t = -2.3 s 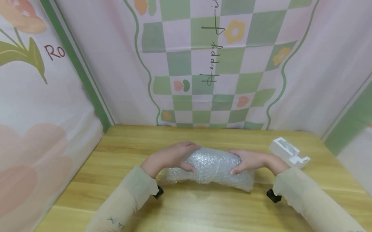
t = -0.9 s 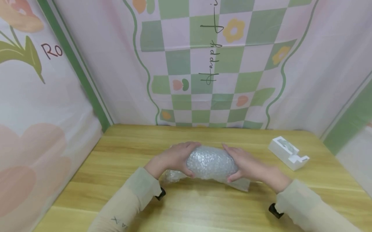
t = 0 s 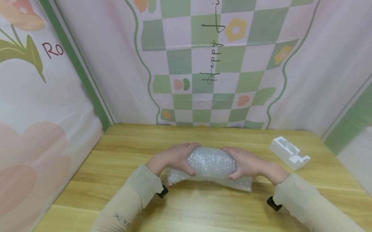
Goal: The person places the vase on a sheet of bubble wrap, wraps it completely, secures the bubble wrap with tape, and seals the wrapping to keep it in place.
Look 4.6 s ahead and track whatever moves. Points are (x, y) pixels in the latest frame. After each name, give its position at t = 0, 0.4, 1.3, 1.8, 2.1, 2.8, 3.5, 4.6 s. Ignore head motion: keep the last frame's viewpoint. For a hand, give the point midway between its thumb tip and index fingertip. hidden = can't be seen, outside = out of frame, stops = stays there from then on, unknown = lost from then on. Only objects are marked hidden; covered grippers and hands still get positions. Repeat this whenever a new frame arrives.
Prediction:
left hand: (206, 159) (206, 161) (211, 165) (210, 168) (209, 166) (210, 164) (209, 161) (213, 164)

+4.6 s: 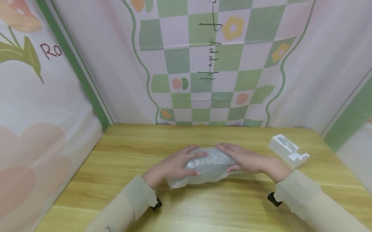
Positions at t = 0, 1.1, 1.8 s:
right hand: (229, 158) (243, 149) (289, 134)

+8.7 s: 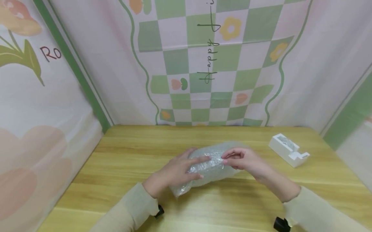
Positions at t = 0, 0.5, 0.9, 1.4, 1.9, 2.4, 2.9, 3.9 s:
piece of clear tape: (221, 160) (215, 161) (215, 161) (215, 160) (213, 159) (212, 158) (213, 158) hidden
right hand: (231, 160) (224, 161) (224, 161) (227, 161) (222, 163) stops

